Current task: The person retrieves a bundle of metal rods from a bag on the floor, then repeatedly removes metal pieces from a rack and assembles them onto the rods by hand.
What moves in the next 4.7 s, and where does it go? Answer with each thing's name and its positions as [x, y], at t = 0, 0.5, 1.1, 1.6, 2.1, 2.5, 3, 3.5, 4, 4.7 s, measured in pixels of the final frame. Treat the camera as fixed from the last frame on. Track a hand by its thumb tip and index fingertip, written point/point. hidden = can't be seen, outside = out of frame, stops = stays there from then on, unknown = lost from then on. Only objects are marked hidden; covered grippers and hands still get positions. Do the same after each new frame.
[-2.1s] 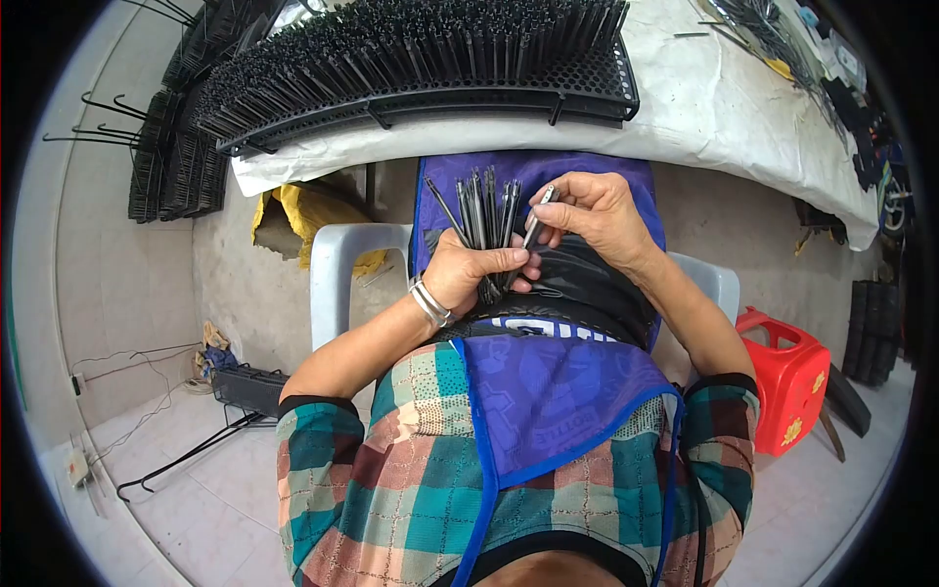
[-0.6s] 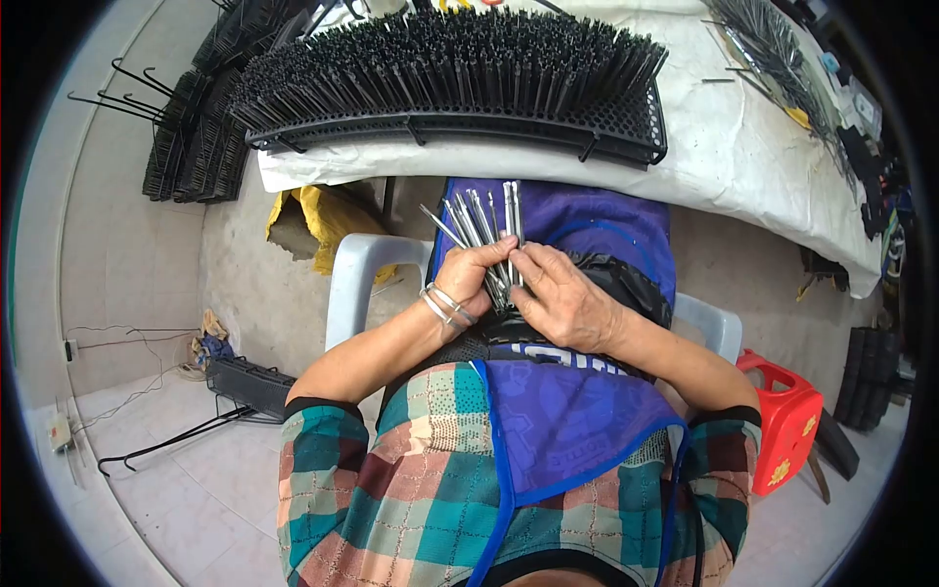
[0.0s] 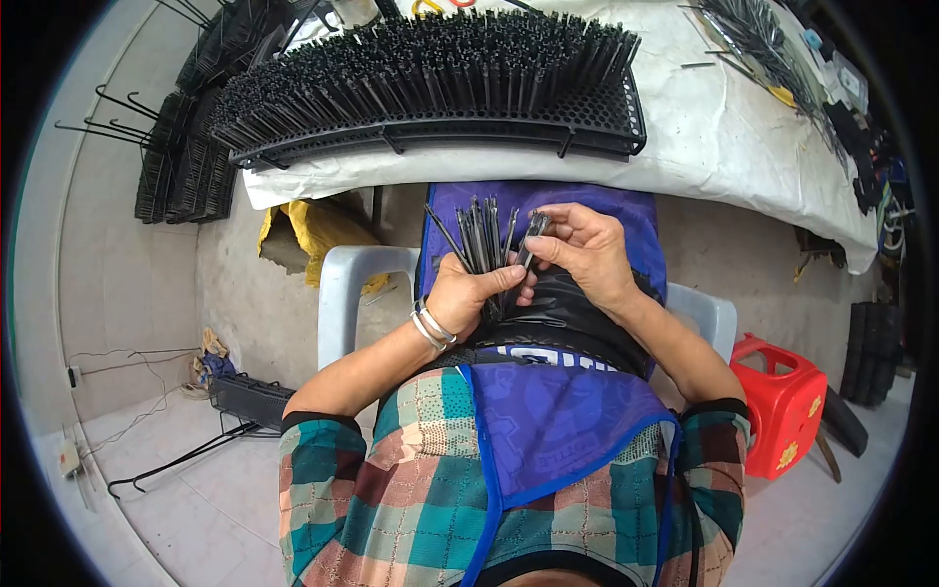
small bunch of metal rods: [527, 251] [535, 264] [600, 191] [673, 93] [679, 80] [662, 91] [676, 96] [684, 90] stops
right hand: [534, 239]/[533, 217] [541, 248]/[541, 240] [641, 161]/[635, 152] [708, 97]/[711, 92] [700, 75]/[703, 67] [699, 95]/[697, 89] [710, 101]/[710, 98] [713, 87]/[712, 85] [705, 83]/[707, 80] [693, 84]/[695, 76]

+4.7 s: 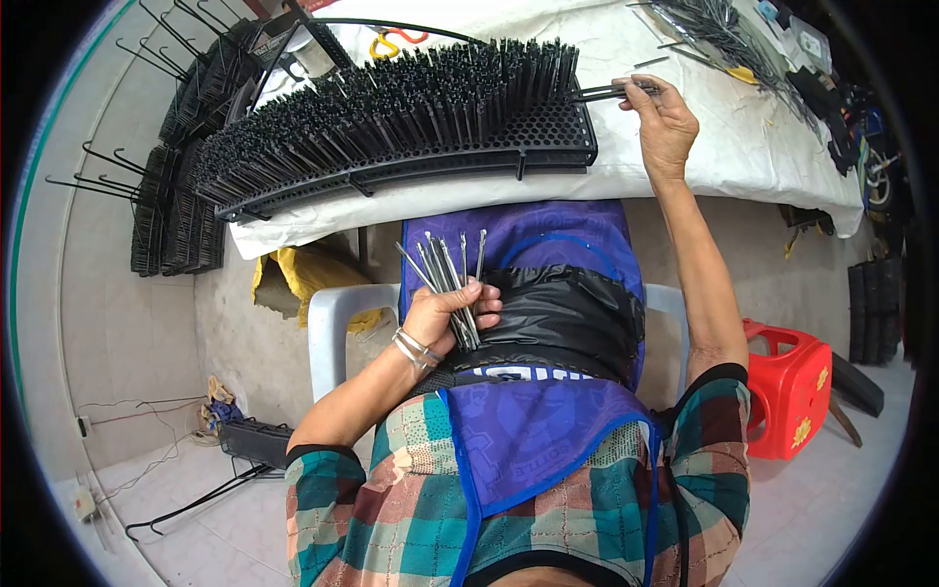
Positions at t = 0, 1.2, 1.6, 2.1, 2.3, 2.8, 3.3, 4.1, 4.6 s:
small bunch of metal rods: [615, 91] [616, 102] [595, 99] [597, 80] [589, 81] [581, 75] [572, 68] [631, 87] [612, 104]
right hand: [629, 84]/[631, 76] [633, 99]/[638, 90] [605, 95]/[605, 87] [604, 65]/[603, 62] [585, 68]/[591, 62] [580, 53]/[578, 50] [568, 39]/[562, 36] [662, 78]/[657, 80] [650, 92]/[646, 97]

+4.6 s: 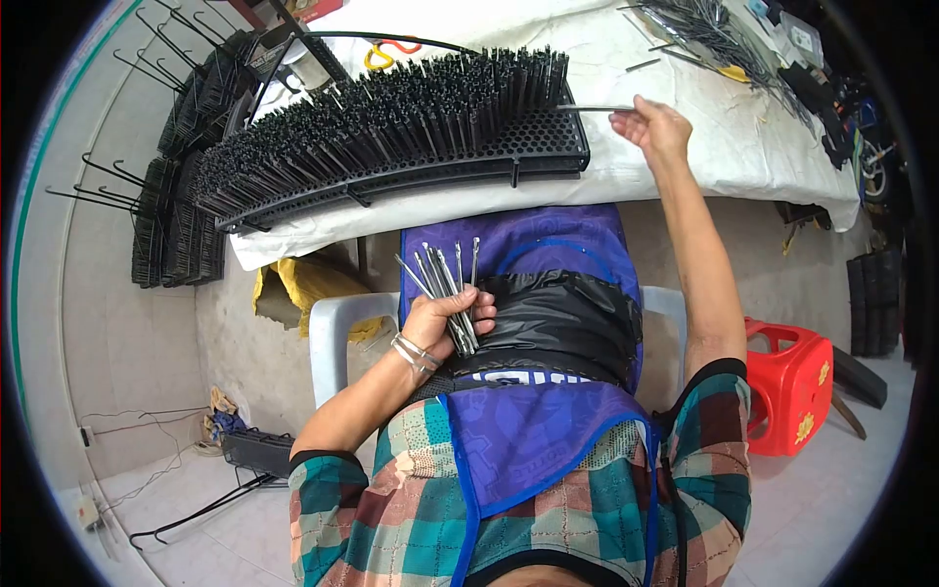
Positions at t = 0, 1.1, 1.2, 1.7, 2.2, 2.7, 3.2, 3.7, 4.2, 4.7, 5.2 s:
small bunch of metal rods: [603, 109] [613, 100] [613, 100] [613, 107] [614, 106] [606, 102] [608, 111] [614, 100] [578, 85] hidden hidden
right hand: [640, 95]/[636, 100] [631, 85]/[634, 89] [630, 84]/[632, 87] [638, 100]/[640, 96] [634, 101]/[637, 94] [621, 94]/[624, 85] [636, 107]/[635, 105] [632, 90]/[635, 83] [577, 65]/[580, 63] [560, 73]/[580, 55] [494, 282]/[489, 265]

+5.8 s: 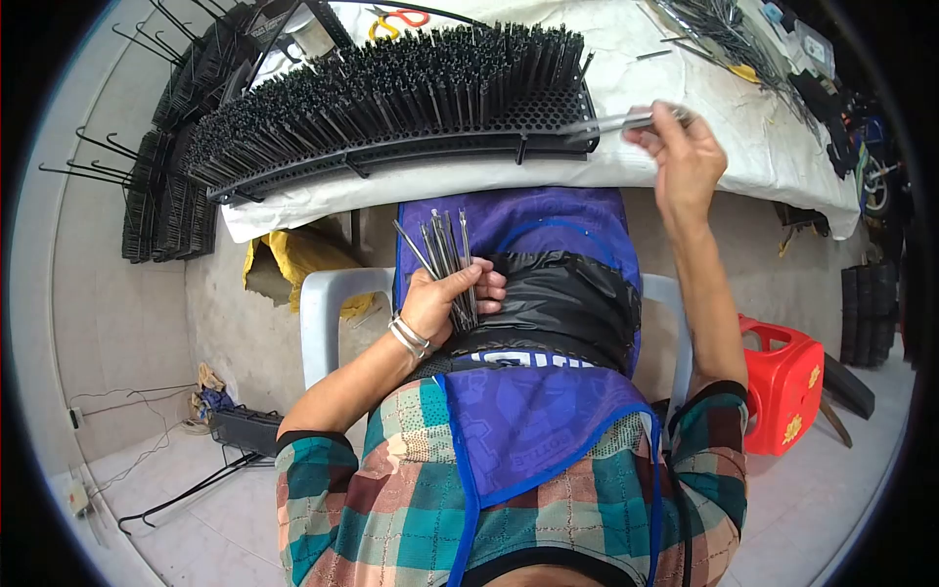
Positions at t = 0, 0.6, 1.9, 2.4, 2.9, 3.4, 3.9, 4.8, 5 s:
few thin metal rods: [624, 122] [597, 74] [596, 65] [579, 64] [566, 75] hidden hidden hidden hidden
few thin metal rods: hidden hidden hidden hidden hidden [493, 274] [610, 89] hidden hidden
left hand: [477, 265]/[488, 265] [475, 266]/[486, 266] [478, 267]/[499, 272] [478, 270]/[498, 272] [478, 270]/[502, 276] [484, 275]/[497, 277] [476, 266]/[486, 265] [487, 279]/[494, 270] [490, 284]/[499, 276]
right hand: [654, 110]/[646, 108] [606, 60]/[605, 53] [605, 49]/[606, 47] [576, 36]/[581, 35] [507, 211]/[509, 180] [498, 245]/[495, 239] [612, 81]/[629, 60] [547, 100]/[548, 55] [495, 226]/[497, 204]

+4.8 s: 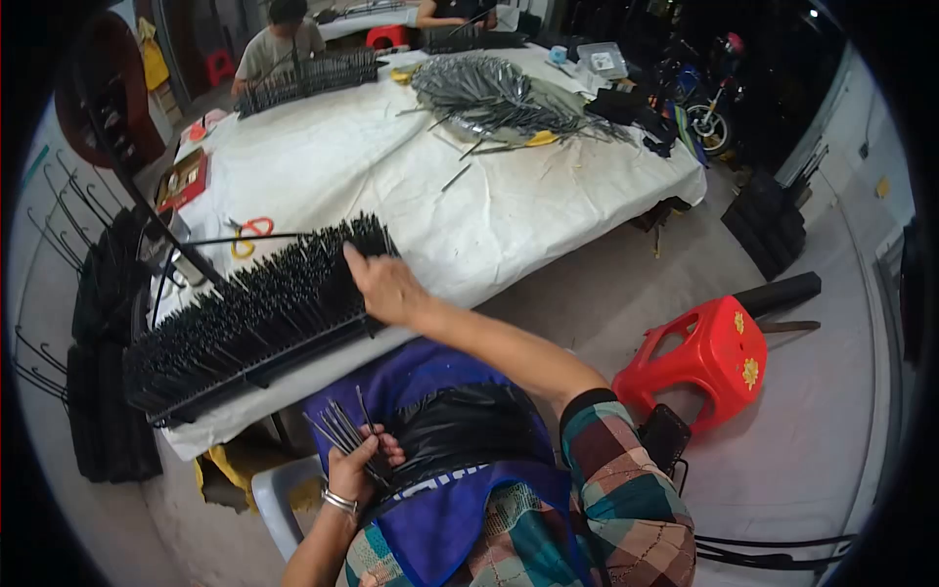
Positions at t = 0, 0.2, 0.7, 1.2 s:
right hand: [363, 287]/[350, 251] [363, 398]/[360, 381] [366, 417]/[364, 413] [371, 412]/[369, 407]

